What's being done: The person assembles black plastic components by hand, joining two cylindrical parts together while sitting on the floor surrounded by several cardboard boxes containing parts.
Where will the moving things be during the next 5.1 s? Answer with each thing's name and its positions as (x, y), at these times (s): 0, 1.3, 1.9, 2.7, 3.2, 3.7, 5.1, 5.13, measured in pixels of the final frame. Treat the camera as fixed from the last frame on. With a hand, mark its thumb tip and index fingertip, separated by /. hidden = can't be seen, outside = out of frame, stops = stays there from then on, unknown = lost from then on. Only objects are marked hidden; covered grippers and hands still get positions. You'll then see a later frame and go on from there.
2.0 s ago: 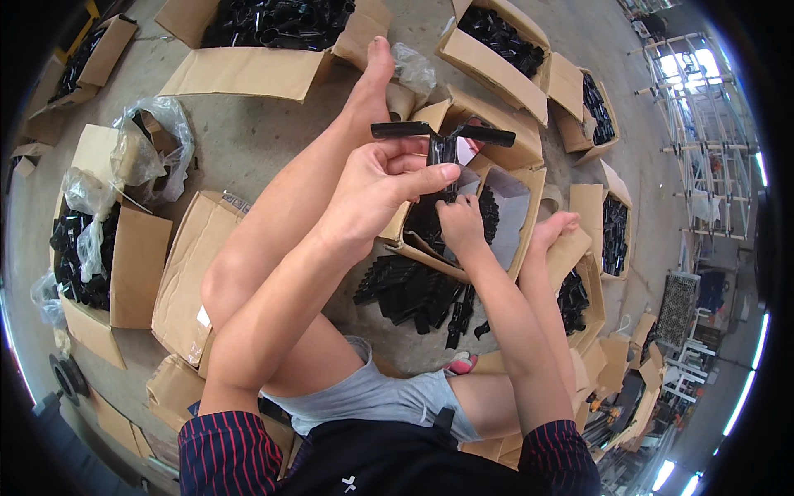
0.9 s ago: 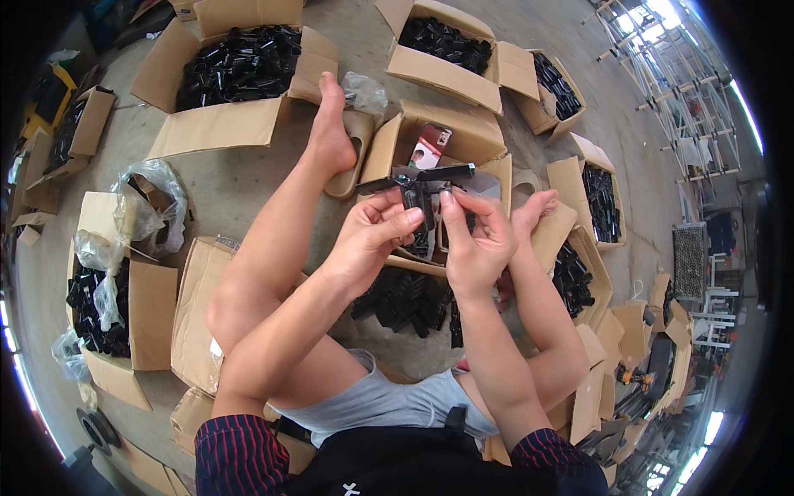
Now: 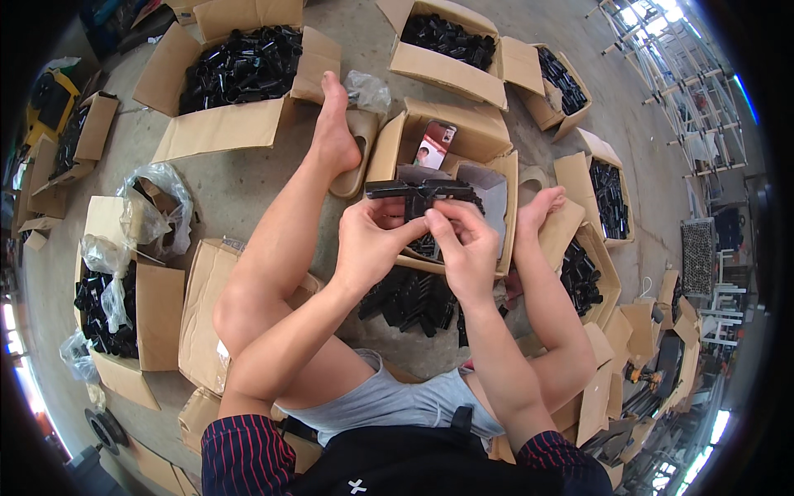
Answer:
black T-shaped pipe joint: (419, 196) (423, 177) (373, 151) (412, 177) (416, 179) (419, 182) (440, 225) (441, 225)
left hand: (425, 220)/(415, 201) (407, 193)/(417, 184) (365, 171)/(370, 159) (408, 197)/(404, 185) (414, 202)/(407, 188) (417, 205)/(412, 193) (434, 244)/(428, 226) (434, 244)/(427, 226)
right hand: (431, 214)/(433, 206) (483, 186)/(481, 184) (463, 215)/(465, 213) (429, 187)/(429, 180) (431, 180)/(431, 186) (435, 190)/(436, 191) (453, 233)/(456, 234) (452, 233)/(457, 235)

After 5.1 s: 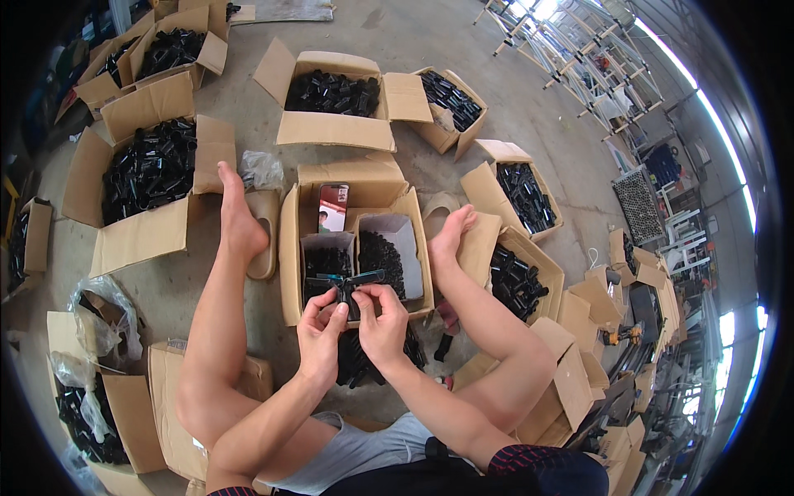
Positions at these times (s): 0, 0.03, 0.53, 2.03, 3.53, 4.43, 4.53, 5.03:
black T-shaped pipe joint: (345, 288) (345, 287) (343, 287) (359, 290) (360, 307) (242, 257) (239, 251) (258, 253)
left hand: (343, 307)/(335, 291) (343, 307)/(335, 291) (342, 306)/(333, 291) (345, 293)/(347, 269) (362, 322)/(363, 300) (251, 269)/(245, 250) (243, 264)/(237, 249) (260, 269)/(249, 248)
right hand: (357, 293)/(362, 292) (357, 293)/(363, 292) (356, 293)/(359, 291) (389, 294)/(386, 277) (371, 329)/(371, 297) (362, 259)/(356, 251) (344, 268)/(340, 267) (354, 278)/(350, 283)

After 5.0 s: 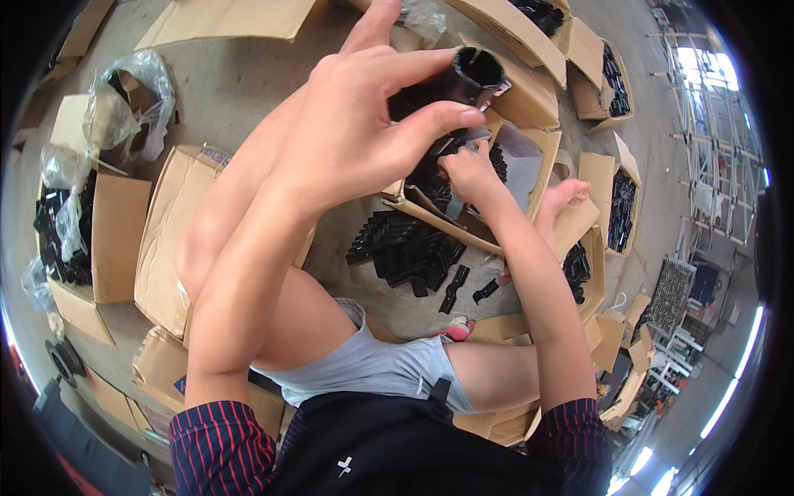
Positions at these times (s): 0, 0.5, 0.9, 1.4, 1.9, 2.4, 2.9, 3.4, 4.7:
black T-shaped pipe joint: (457, 87) (451, 63) (457, 66) (453, 73) (457, 71) (482, 156) (481, 171) (460, 169) (451, 198)
left hand: (445, 108)/(444, 74) (462, 100)/(443, 44) (461, 108)/(444, 53) (459, 108)/(443, 59) (461, 92)/(445, 57) (486, 144)/(492, 138) (487, 157)/(491, 155) (462, 170)/(445, 155) (448, 188)/(451, 189)
right hand: (458, 175)/(449, 177) (472, 138)/(468, 138) (460, 136)/(461, 132) (458, 131)/(460, 124) (476, 127)/(480, 118) (514, 174)/(524, 166) (495, 183)/(508, 171) (461, 184)/(459, 171) (495, 165)/(499, 162)

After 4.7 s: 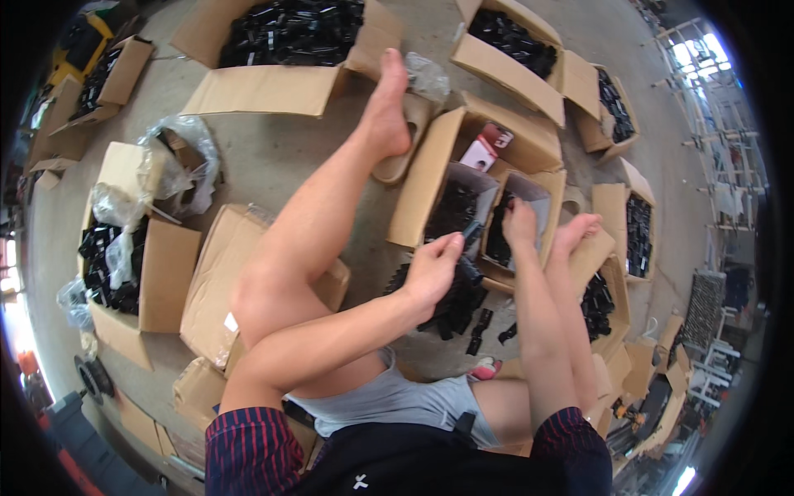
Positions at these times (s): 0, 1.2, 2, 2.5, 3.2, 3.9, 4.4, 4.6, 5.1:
black T-shaped pipe joint: (464, 246) (469, 234) (471, 234) (470, 234) (472, 236) (472, 234) (470, 234) (475, 235) (508, 262)
left hand: (460, 237)/(464, 237) (461, 237)/(461, 223) (463, 240)/(463, 224) (464, 243)/(464, 225) (463, 242)/(464, 225) (464, 240)/(464, 223) (463, 241)/(463, 225) (466, 239)/(466, 225) (494, 292)/(494, 248)
right hand: (509, 210)/(512, 206) (472, 249)/(479, 245) (476, 246)/(478, 246) (475, 252)/(485, 247) (479, 254)/(480, 251) (476, 247)/(481, 247) (475, 247)/(479, 244) (482, 247)/(488, 239) (536, 263)/(523, 255)

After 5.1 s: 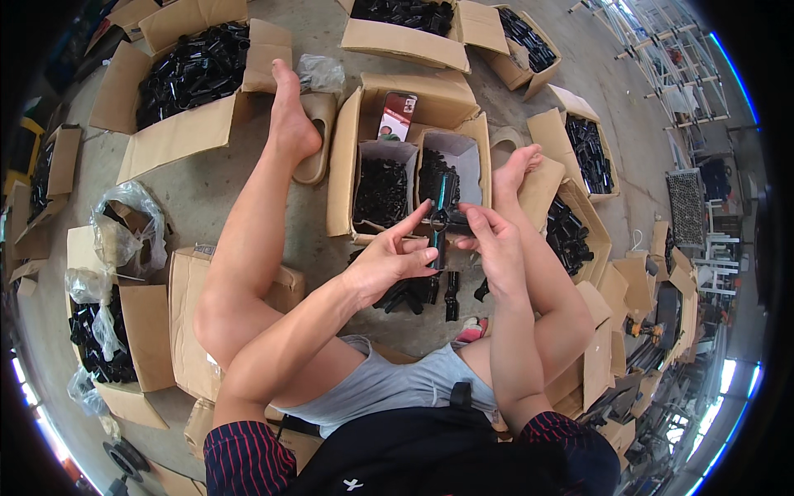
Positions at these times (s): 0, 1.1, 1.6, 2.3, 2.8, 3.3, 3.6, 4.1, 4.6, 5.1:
black T-shaped pipe joint: (443, 219) (445, 231) (292, 149) (345, 169) (404, 214) (403, 226) (405, 225) (399, 222) stops
left hand: (434, 252)/(427, 211) (438, 268)/(444, 237) (274, 190)/(270, 151) (329, 205)/(327, 153) (390, 240)/(394, 183) (391, 243)/(392, 198) (394, 241)/(394, 197) (389, 238)/(389, 196) (389, 236)/(387, 200) (397, 234)/(391, 198)
right hand: (470, 211)/(458, 208) (480, 222)/(468, 214) (404, 167)/(403, 161) (400, 180)/(408, 176) (420, 212)/(419, 204) (411, 222)/(406, 216) (413, 217)/(411, 209) stops

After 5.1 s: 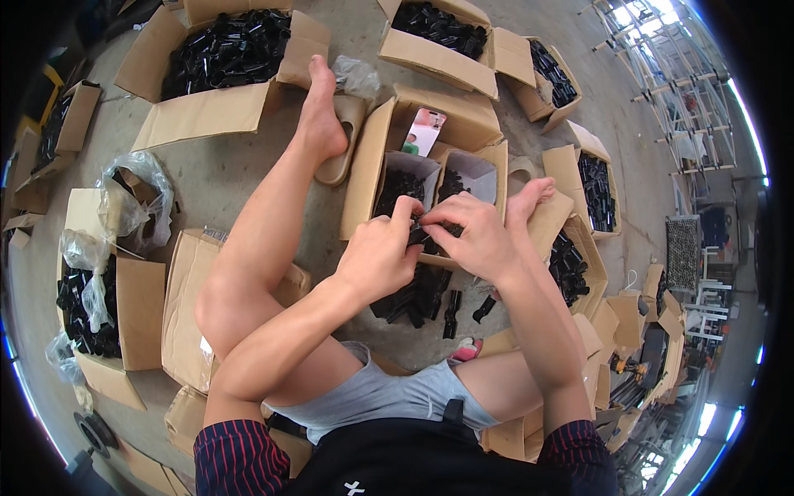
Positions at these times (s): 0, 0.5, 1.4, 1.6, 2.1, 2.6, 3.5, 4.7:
black T-shaped pipe joint: (417, 231) (444, 203) (477, 230) (470, 221) (466, 234) (424, 199) (410, 188) (416, 185)
left hand: (415, 247)/(415, 211) (425, 231)/(420, 205) (449, 260)/(447, 225) (446, 251)/(443, 220) (449, 261)/(443, 238) (402, 221)/(409, 219) (407, 215)/(403, 210) (410, 219)/(400, 203)
right hand: (434, 228)/(429, 220) (460, 225)/(447, 208) (494, 261)/(481, 223) (482, 248)/(467, 224) (471, 247)/(462, 245) (483, 196)/(475, 199) (450, 205)/(447, 201) (425, 208)/(425, 204)

